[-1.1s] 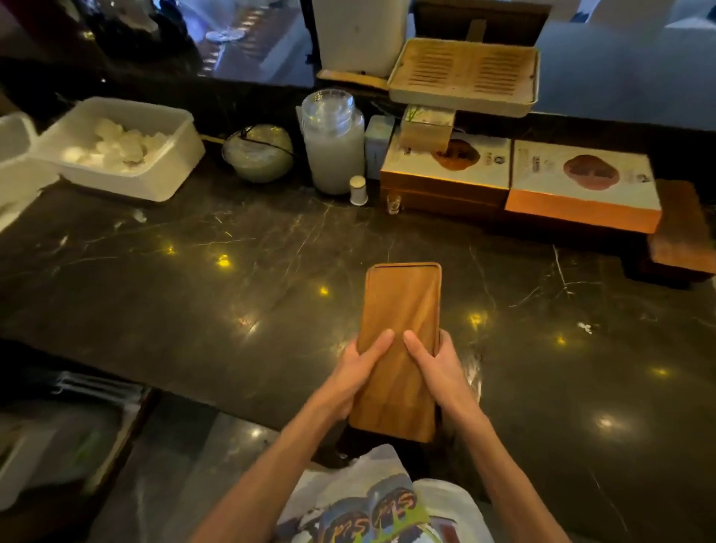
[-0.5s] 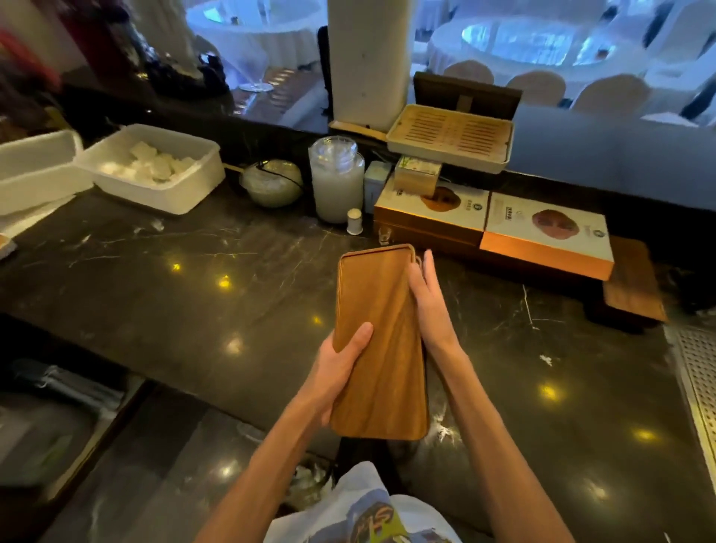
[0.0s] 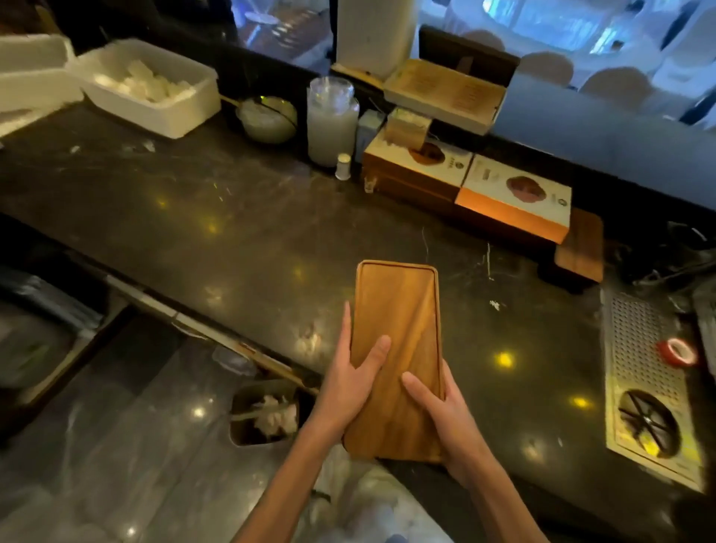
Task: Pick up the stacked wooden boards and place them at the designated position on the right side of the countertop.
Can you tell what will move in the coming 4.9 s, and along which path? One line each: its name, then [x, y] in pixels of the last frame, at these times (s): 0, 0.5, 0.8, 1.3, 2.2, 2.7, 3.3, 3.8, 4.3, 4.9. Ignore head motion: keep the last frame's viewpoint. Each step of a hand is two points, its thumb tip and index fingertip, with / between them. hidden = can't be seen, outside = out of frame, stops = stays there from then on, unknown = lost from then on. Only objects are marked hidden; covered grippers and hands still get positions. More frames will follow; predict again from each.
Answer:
stack of rectangular wooden boards: [395, 359] [565, 377] [645, 330] [620, 240] [599, 231] [596, 229] [598, 230] [592, 230] stops
left hand: [390, 337]/[348, 299] [566, 360]/[515, 310] [647, 316]/[601, 280] [615, 258]/[598, 253] [602, 251]/[602, 258] [589, 235]/[590, 247] [600, 261]/[583, 252] [590, 250]/[566, 256] [598, 250]/[579, 253] [592, 246]/[582, 249]
right hand: [400, 381]/[419, 346] [582, 397]/[599, 364] [668, 345]/[669, 326] [625, 247]/[627, 242] [595, 236]/[610, 234] [602, 235]/[608, 235] [604, 238]/[589, 253] [603, 234]/[596, 249] [599, 237]/[592, 250] [597, 235]/[591, 246]

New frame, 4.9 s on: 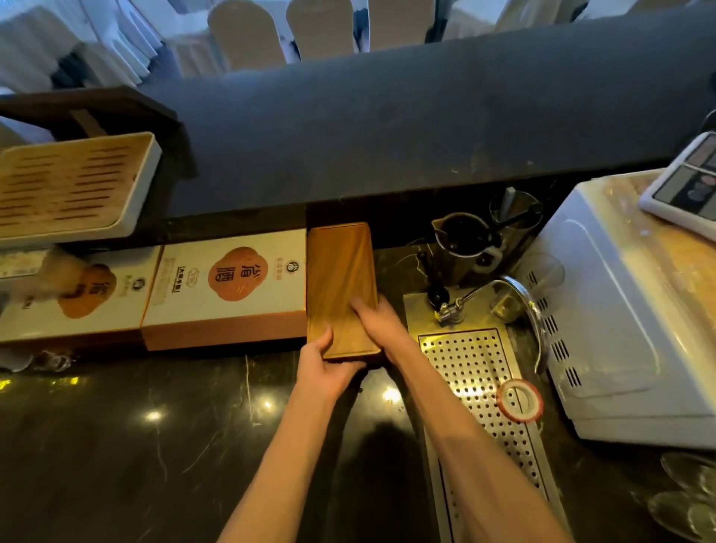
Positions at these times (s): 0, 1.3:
left hand: [339, 327]/[341, 323] [313, 345]/[289, 333]
right hand: [348, 296]/[368, 291] [370, 331]/[382, 302]

